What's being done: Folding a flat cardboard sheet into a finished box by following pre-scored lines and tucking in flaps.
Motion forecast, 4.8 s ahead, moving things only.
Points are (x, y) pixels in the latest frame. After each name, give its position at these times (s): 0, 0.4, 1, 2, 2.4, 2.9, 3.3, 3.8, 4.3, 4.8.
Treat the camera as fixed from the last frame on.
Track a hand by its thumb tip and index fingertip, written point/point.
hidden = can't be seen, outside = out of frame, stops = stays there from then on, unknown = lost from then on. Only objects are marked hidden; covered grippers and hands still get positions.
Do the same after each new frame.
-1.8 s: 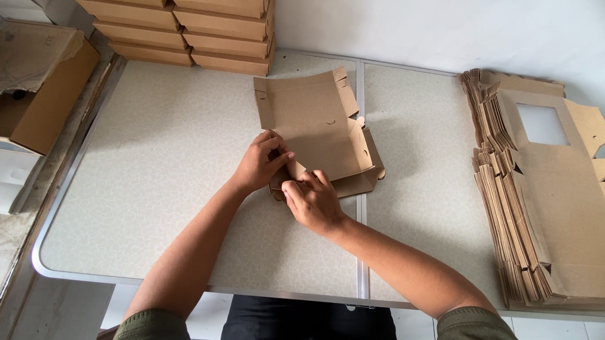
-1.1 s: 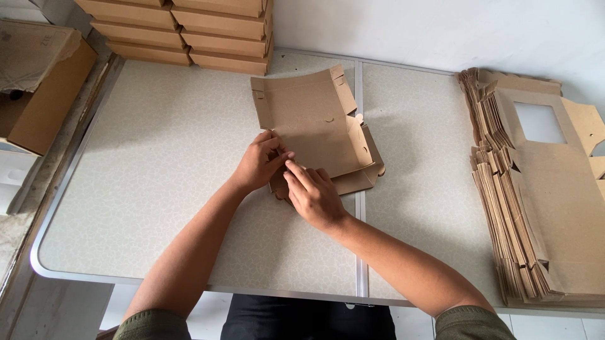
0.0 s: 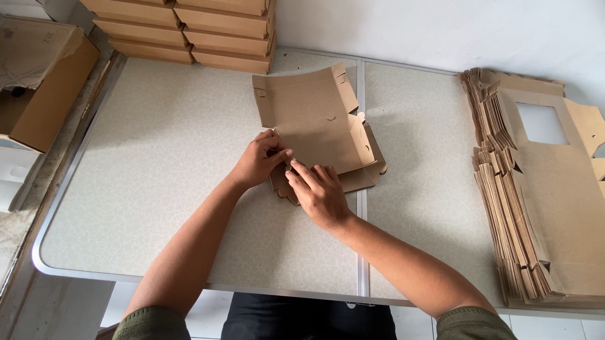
left hand: (291, 154)/(283, 157) (293, 158)/(287, 160) (292, 163)/(291, 161) (288, 161)/(285, 160) (291, 168)/(285, 161) (290, 163)/(287, 161) (290, 167)/(287, 161) stops

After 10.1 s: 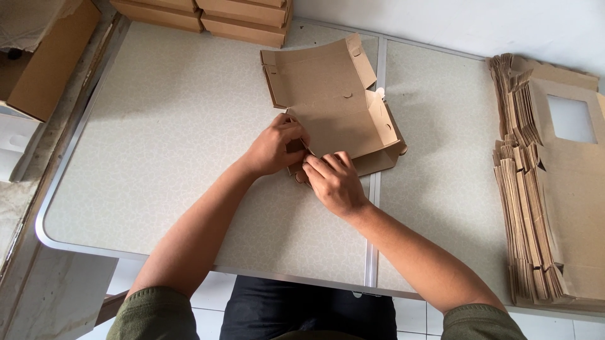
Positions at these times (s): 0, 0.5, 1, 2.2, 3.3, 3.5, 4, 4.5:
left hand: (303, 155)/(306, 145) (303, 154)/(306, 146) (301, 160)/(307, 146) (304, 151)/(309, 145) (309, 152)/(310, 147) (308, 153)/(310, 148) (315, 167)/(309, 150) (309, 172)/(303, 155)
right hand: (308, 168)/(306, 168) (310, 167)/(309, 168) (310, 167)/(307, 166) (312, 164)/(308, 163) (316, 158)/(318, 159) (316, 157)/(316, 158) (317, 159)/(322, 165) (363, 159)/(384, 121)

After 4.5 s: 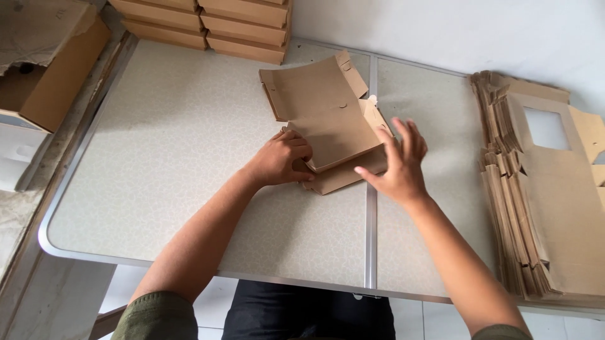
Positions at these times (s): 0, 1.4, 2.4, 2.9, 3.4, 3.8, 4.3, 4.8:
partly folded brown cardboard box: (328, 121) (321, 147) (326, 171) (328, 194) stops
left hand: (309, 179)/(303, 163) (297, 137)/(296, 135) (294, 147)/(299, 140) (295, 149)/(296, 134) (299, 152)/(296, 116) (298, 152)/(297, 122) (298, 151)/(300, 128) (298, 149)/(307, 134)
right hand: (359, 166)/(379, 130) (366, 185)/(366, 153) (371, 174)/(370, 160) (381, 160)/(388, 148) (370, 168)/(385, 137) (373, 165)/(382, 145) (372, 159)/(377, 144) (372, 158)/(371, 144)

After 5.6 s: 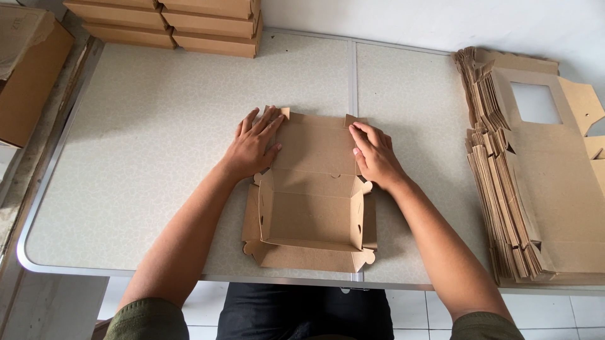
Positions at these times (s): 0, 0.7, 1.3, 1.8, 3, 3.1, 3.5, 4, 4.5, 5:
left hand: (278, 148)/(282, 118) (280, 148)/(282, 120) (280, 150)/(283, 124) (280, 153)/(284, 116) (284, 156)/(286, 125) (283, 155)/(285, 127) (281, 153)/(280, 125) (280, 151)/(279, 124) (279, 149)/(278, 131) (281, 149)/(279, 130)

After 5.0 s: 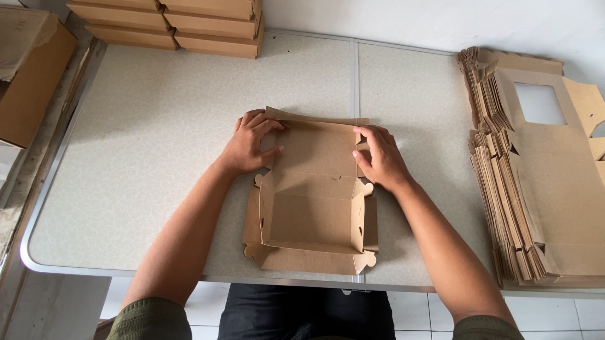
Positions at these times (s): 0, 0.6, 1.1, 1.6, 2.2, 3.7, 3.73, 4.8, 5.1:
right hand: (356, 153)/(355, 131) (357, 154)/(355, 129) (357, 154)/(354, 130) (357, 154)/(353, 131) (358, 154)/(353, 131) (357, 154)/(352, 132) (357, 154)/(352, 132) (358, 153)/(349, 138) (356, 153)/(357, 151)

